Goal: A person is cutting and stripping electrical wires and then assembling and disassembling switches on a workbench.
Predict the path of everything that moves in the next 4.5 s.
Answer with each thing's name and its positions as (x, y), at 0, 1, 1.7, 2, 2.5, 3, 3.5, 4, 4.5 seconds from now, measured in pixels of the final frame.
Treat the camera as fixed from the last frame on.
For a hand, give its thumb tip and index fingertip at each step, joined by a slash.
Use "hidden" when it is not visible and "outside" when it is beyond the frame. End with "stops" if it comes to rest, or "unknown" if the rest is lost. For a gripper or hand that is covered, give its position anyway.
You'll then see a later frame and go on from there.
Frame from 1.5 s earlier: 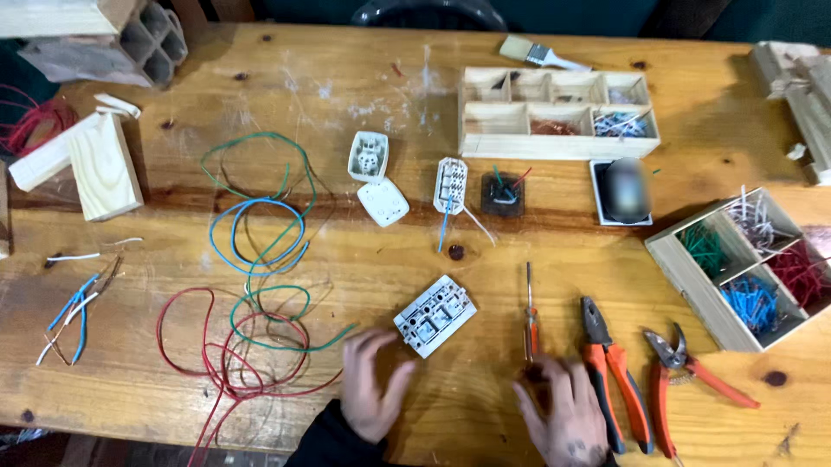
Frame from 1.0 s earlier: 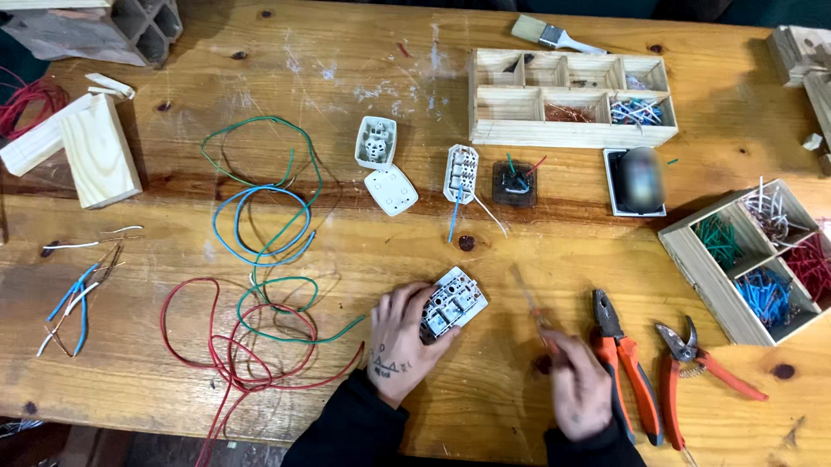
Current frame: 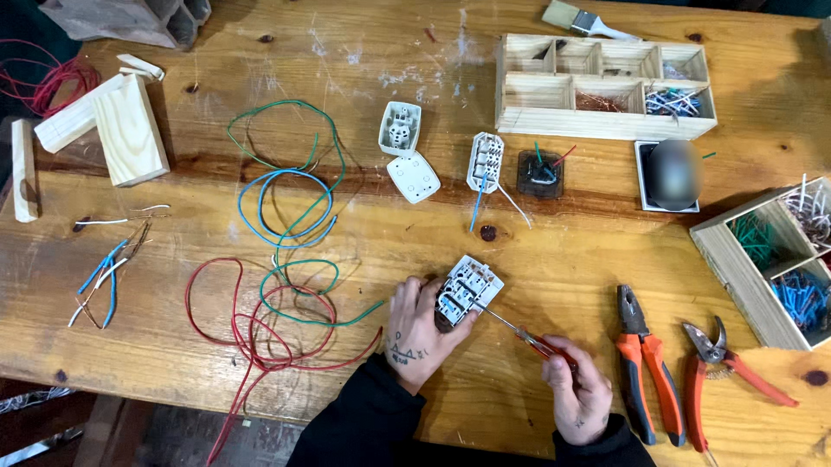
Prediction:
right hand: (556, 360)/(549, 341) (550, 362)/(550, 347) (558, 374)/(558, 362) (559, 364)/(558, 357) (544, 369)/(547, 368) (560, 363)/(563, 354) (545, 368)/(540, 364) (542, 363)/(549, 357) (562, 380)/(563, 379)

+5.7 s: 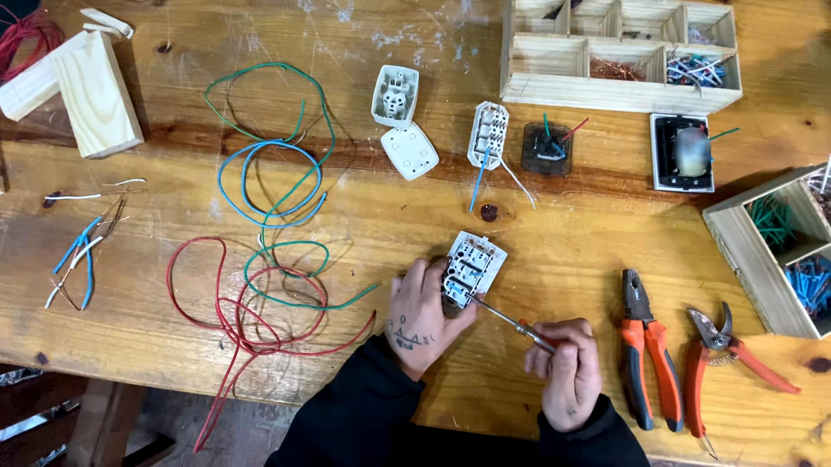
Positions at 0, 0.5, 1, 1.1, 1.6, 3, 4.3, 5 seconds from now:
orange-handled screwdriver: (526, 331) (524, 334) (523, 334) (523, 326) (523, 336) (524, 334) (521, 334) (583, 321)
right hand: (571, 347)/(547, 335) (565, 357)/(558, 346) (549, 348)/(562, 341) (541, 343)/(553, 341) (560, 347)/(562, 337) (552, 344)/(562, 332) (568, 349)/(553, 338) (563, 336)/(556, 331)

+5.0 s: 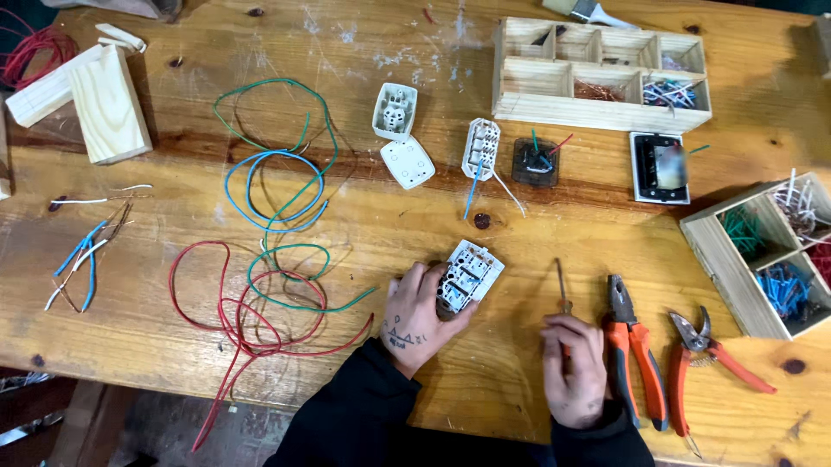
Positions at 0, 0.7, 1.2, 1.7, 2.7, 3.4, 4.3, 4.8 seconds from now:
short blue wire piece: hidden hidden (504, 297) hidden hidden (524, 289) (494, 314) (500, 316)
left hand: (474, 304)/(446, 271) (476, 306)/(452, 268) (472, 306)/(452, 268) (473, 314)/(454, 266) (477, 311)/(456, 269) (468, 311)/(434, 268) (481, 322)/(480, 320) (477, 321)/(478, 327)
right hand: (552, 337)/(545, 333) (482, 295)/(491, 270) (507, 295)/(504, 293) (460, 315)/(456, 307) (479, 305)/(468, 301) (533, 303)/(524, 295) (506, 318)/(504, 302) (497, 320)/(486, 316)

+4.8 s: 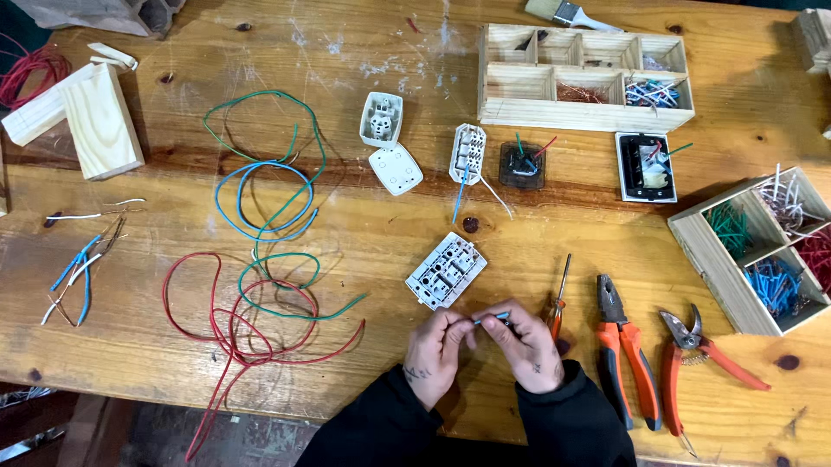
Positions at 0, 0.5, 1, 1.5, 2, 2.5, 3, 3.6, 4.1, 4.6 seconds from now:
short blue wire piece: (491, 318) (485, 312) (486, 314) (584, 328) hidden hidden hidden hidden hidden hidden
left hand: (467, 323)/(469, 330) (463, 320)/(465, 324) (469, 321)/(469, 321) (474, 334)/(466, 303) (477, 337)/(484, 325) (488, 344)/(485, 327) (485, 339)/(482, 337) (472, 327)/(473, 329) (471, 329)/(474, 327) (478, 334)/(477, 329)
right hand: (488, 322)/(478, 318) (489, 320)/(482, 313) (494, 316)/(488, 309) (592, 347)/(588, 328) outside (520, 322)/(516, 315) (507, 331)/(503, 317) (499, 337)/(493, 330) (492, 337)/(490, 324) (498, 333)/(500, 328)

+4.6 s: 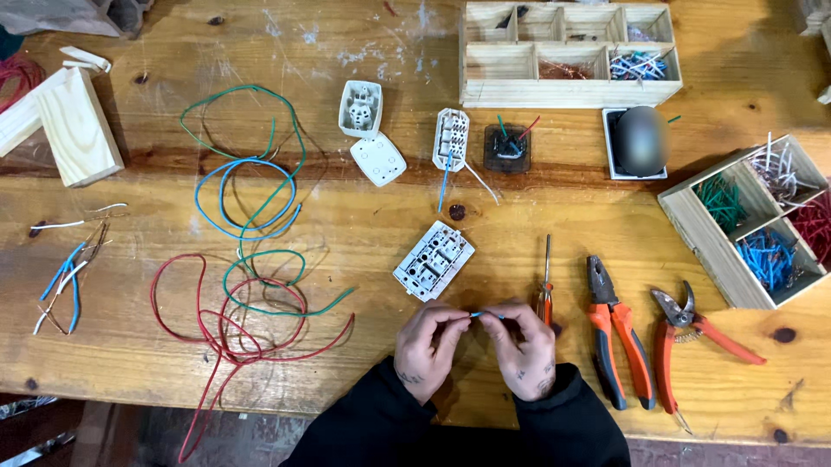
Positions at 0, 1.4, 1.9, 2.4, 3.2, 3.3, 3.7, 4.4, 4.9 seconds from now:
white triple switch block: (434, 261) (434, 261) (434, 261) (434, 261) (445, 269) (452, 273) (453, 271) (463, 281) (461, 283)
orange-handled screwdriver: (547, 285) (547, 285) (547, 285) (547, 285) (508, 308) (509, 307) (509, 308) (517, 313) (514, 317)
short blue wire piece: (482, 314) outside hidden hidden hidden hidden hidden hidden hidden
left hand: (465, 321)/(463, 316) (465, 331)/(469, 323) (460, 332)/(474, 322) (406, 321)/(397, 311) (450, 289)/(425, 255) (455, 293)/(432, 259) (457, 296)/(434, 259) (466, 307)/(448, 269) (465, 308)/(446, 269)
right hand: (485, 319)/(487, 314) outside (822, 366)/(799, 357) (538, 332)/(563, 311) (515, 323)/(517, 306) (516, 321)/(521, 307) (515, 321)/(520, 307) (533, 328)/(551, 326) (530, 329)/(537, 323)

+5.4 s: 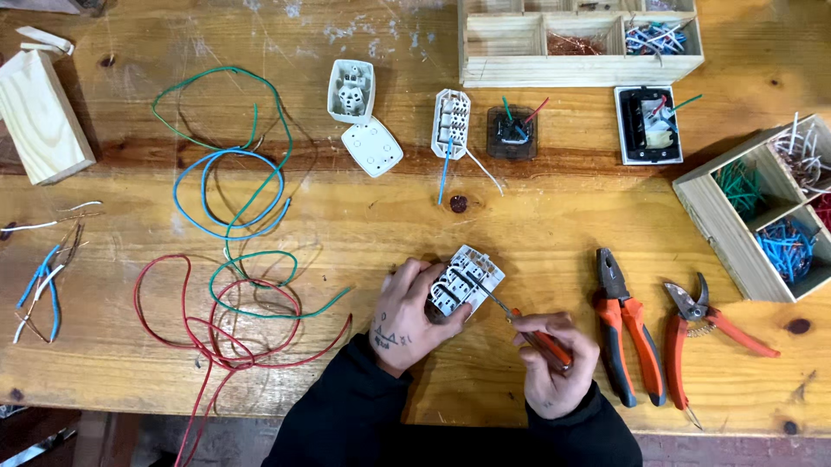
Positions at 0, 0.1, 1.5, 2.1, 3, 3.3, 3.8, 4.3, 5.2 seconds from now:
white triple switch block: (465, 282) (465, 280) (456, 273) (445, 266) (445, 265) (446, 264) (447, 270) (443, 268) (450, 272)
orange-handled screwdriver: (522, 324) (523, 317) (519, 309) (506, 294) (505, 290) (498, 295) (503, 297) (501, 294) (509, 335)
left hand: (468, 307)/(447, 267) (468, 305)/(448, 267) (461, 301)/(435, 260) (451, 293)/(428, 252) (451, 290)/(429, 250) (447, 291)/(430, 250) (452, 293)/(429, 256) (445, 294)/(426, 256) (453, 294)/(432, 257)
right hand: (532, 347)/(554, 331) (534, 335)/(555, 328) (546, 323)/(540, 307) (512, 310)/(509, 291) (522, 300)/(507, 286) (507, 311)/(501, 288) (530, 303)/(512, 293) (509, 312)/(502, 293) (511, 352)/(515, 325)

